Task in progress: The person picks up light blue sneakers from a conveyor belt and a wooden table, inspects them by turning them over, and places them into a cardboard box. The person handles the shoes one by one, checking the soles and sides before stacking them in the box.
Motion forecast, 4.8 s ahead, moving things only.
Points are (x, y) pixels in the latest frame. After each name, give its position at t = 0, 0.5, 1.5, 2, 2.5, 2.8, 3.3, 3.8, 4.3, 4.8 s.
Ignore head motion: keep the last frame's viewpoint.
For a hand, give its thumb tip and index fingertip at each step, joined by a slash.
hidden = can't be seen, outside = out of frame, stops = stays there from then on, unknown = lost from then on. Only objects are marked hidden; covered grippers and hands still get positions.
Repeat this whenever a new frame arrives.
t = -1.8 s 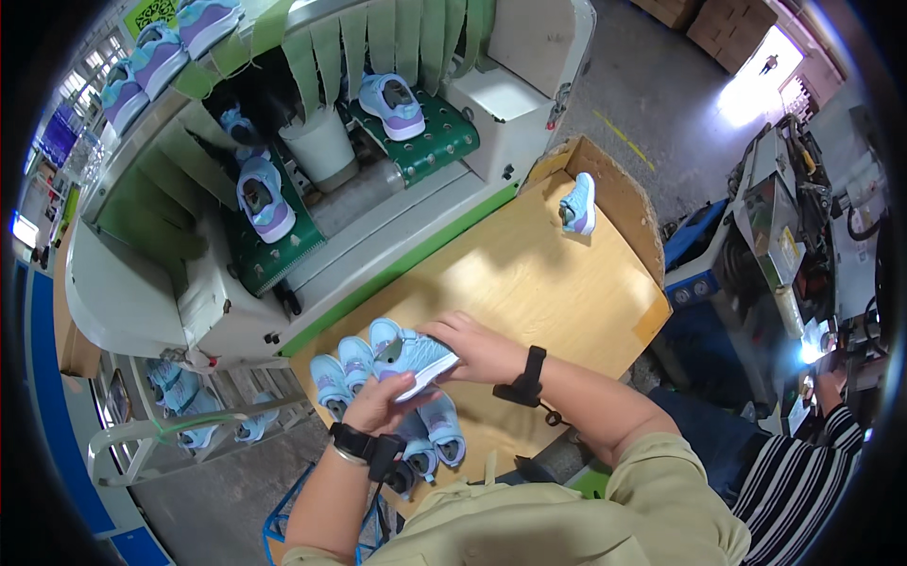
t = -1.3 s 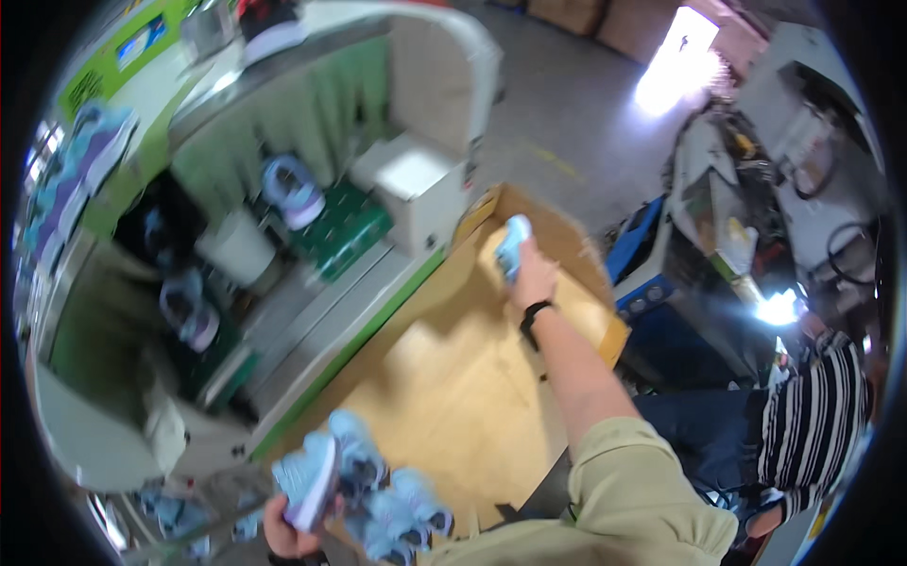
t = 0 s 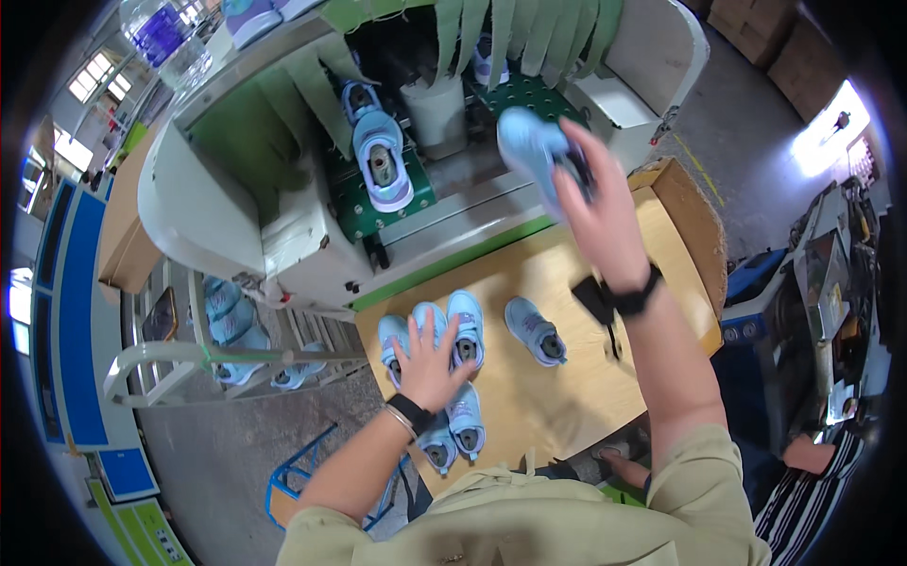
light blue sneaker: (536, 331) (536, 331) (524, 361) (391, 174) (384, 149) stops
light blue sneaker: (429, 325) (429, 325) (429, 325) (429, 325) (429, 325) (429, 325) (429, 325) (431, 325) (589, 213) (538, 117)
light blue sneaker: (465, 330) (465, 330) (465, 330) (466, 320) (523, 105) (509, 83) stops
light blue sneaker: (543, 158) (494, 65) (494, 65) (494, 65) (494, 65) (494, 65) hidden hidden hidden hidden
light blue sneaker: hidden (706, 362) (643, 310) (547, 343) (547, 343) (547, 343) (529, 357) (381, 281) (394, 176) (397, 152)
left hand: (468, 367)/(450, 315) (471, 383)/(460, 323) (539, 392)/(529, 354) (412, 182)/(367, 149) (462, 376)/(447, 331) (461, 376)/(453, 331) (542, 385)/(516, 351) (395, 304)/(366, 254) (407, 185)/(370, 158) (391, 354)/(375, 319)
right hand: (558, 179)/(569, 128) (532, 298)/(545, 256) (631, 307)/(639, 294) (457, 357)/(466, 318) (527, 129)/(549, 84) (520, 177)/(548, 127) (552, 399)/(548, 369) (424, 365)/(425, 324) (586, 238)/(617, 202) (606, 178)/(613, 173)

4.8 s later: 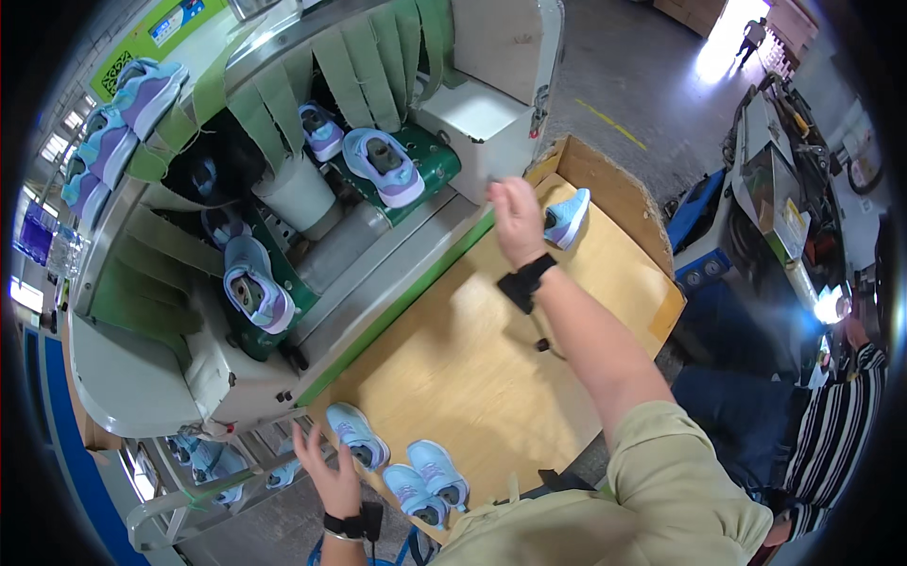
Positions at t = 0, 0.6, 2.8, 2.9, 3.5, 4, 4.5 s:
light blue sneaker: (567, 218) (573, 320) (465, 451) (465, 451) (461, 445) (412, 218) (356, 127)
light blue sneaker: hidden hidden (499, 277) (492, 296) (243, 305) (228, 288) (228, 288)
left hand: (344, 450)/(315, 425) (450, 499)/(401, 474) (435, 503)/(407, 475) (430, 493)/(399, 459) (287, 299)/(237, 288) (387, 441)/(346, 415) (385, 450)/(359, 424)
right hand: (482, 197)/(488, 187) (574, 339)/(586, 309) (519, 297)/(526, 272) (513, 306)/(516, 282) (470, 476)/(456, 439) (431, 260)/(440, 199) (436, 303)/(431, 258)

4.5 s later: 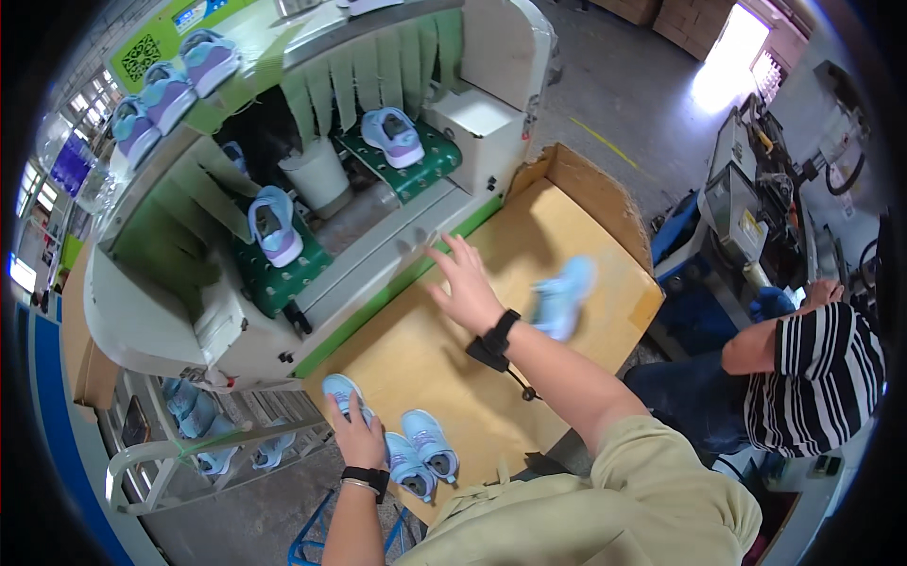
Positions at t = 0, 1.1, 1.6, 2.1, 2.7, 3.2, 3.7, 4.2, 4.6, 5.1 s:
light blue sneaker: (563, 297) (470, 353) (490, 411) (490, 456) (475, 467) (487, 488) (486, 491) (485, 468) stops
light blue sneaker: hidden hidden hidden hidden hidden (497, 286) (497, 286) (497, 286) (488, 280) (296, 421)
left hand: (376, 422)/(352, 394) (376, 418)/(338, 388) (382, 409)/(350, 377) (395, 403)/(371, 369) (375, 395)/(354, 357) (358, 358)/(341, 320) (379, 401)/(357, 363) (381, 415)/(360, 377) (358, 429)/(320, 397) (341, 449)/(293, 408)
right hand: (437, 278)/(436, 236) (475, 374)/(485, 336) (503, 427)/(517, 391) (507, 468)/(528, 433) (477, 476)/(496, 448) (475, 479)/(488, 458) (485, 496)/(508, 476) (491, 416)/(514, 385) (470, 271)/(485, 255) (350, 420)/(348, 370)

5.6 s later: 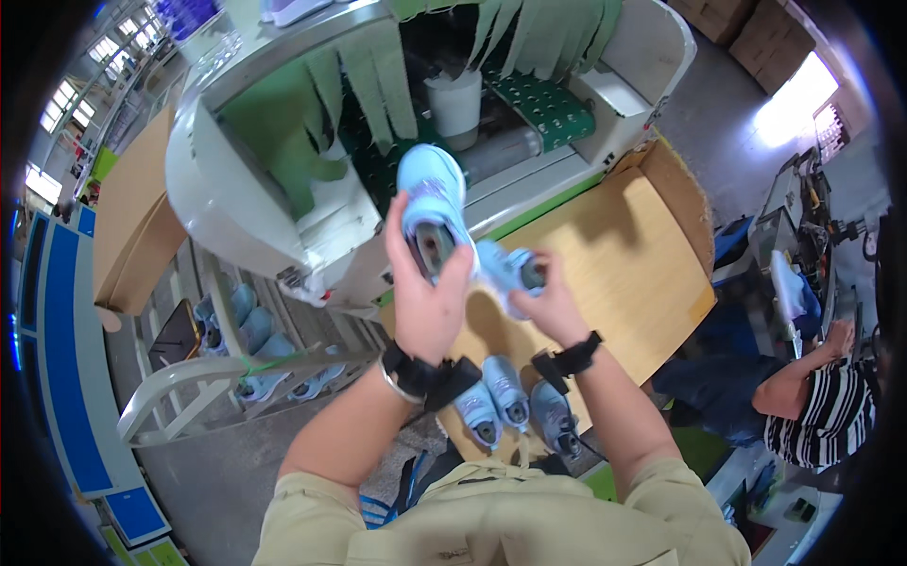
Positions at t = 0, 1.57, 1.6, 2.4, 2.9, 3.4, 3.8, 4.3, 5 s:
light blue sneaker: (507, 272) (491, 66) (491, 66) (491, 66) (491, 66) hidden hidden hidden hidden
light blue sneaker: (506, 392) (506, 392) (506, 392) (516, 372) (545, 83) (526, 79) stops
light blue sneaker: (432, 212) (378, 106) (378, 106) (378, 106) (378, 106) hidden hidden hidden hidden
light blue sneaker: hidden (610, 324) (611, 325) (419, 128) stops
light blue sneaker: hidden hidden hidden hidden hidden (619, 235) (619, 235) (545, 223) (447, 343)
left hand: (461, 249)/(402, 195) (440, 382)/(432, 348) (453, 374)/(443, 338) (438, 145)/(379, 121) (465, 291)/(425, 241) (444, 379)/(427, 344) unknown
right hand: (513, 292)/(533, 249) (579, 331)/(617, 323) (585, 328)/(615, 322) (518, 388)/(526, 352) (526, 122)/(536, 84) (537, 418)/(533, 386) (534, 408)/(538, 375) (545, 223)/(558, 239) (480, 425)/(483, 369)

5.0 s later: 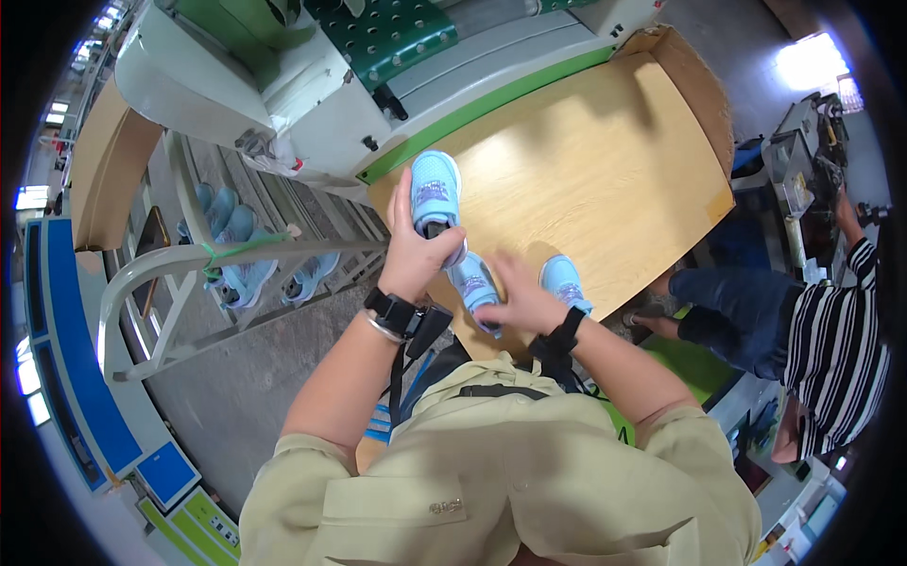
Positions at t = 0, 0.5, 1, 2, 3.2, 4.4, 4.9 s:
light blue sneaker: (476, 290) (479, 280) outside outside outside hidden hidden
light blue sneaker: (437, 202) outside outside outside outside hidden hidden
light blue sneaker: hidden hidden (691, 122) (654, 88) (500, 153) (611, 273) (541, 308)
left hand: (456, 230)/(409, 170) (427, 28)/outside (477, 238)/(440, 187) (470, 283)/(431, 226) (476, 277)/(442, 221) (472, 271)/(442, 206) (472, 269)/(442, 206)
right hand: (484, 312)/(486, 247) (495, 305)/(494, 262) outside (677, 113)/(670, 133) (531, 60)/(536, 56) (620, 298)/(626, 265) (559, 337)/(555, 306)

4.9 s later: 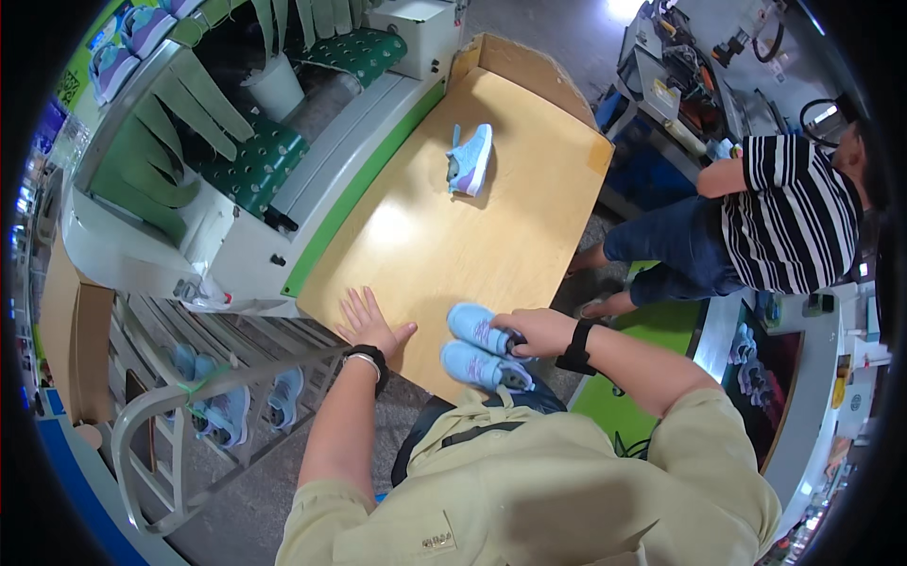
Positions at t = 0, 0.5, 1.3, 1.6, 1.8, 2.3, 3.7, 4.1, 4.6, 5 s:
light blue sneaker: (469, 160) (477, 117) (547, 308) (539, 315) (528, 313) hidden (506, 302) stops
light blue sneaker: hidden hidden hidden hidden (437, 161) (437, 161) (437, 161) (430, 170) (539, 255) (544, 251)
left hand: (415, 330)/(364, 288) (417, 339)/(364, 301) (389, 322)/(346, 283) (388, 309)/(346, 271) (385, 304)/(343, 266) unknown
right hand: (515, 346)/(498, 323) (449, 191)/(471, 145) (507, 331)/(504, 290) (504, 323)/(504, 283) (502, 322)/(501, 278) unknown

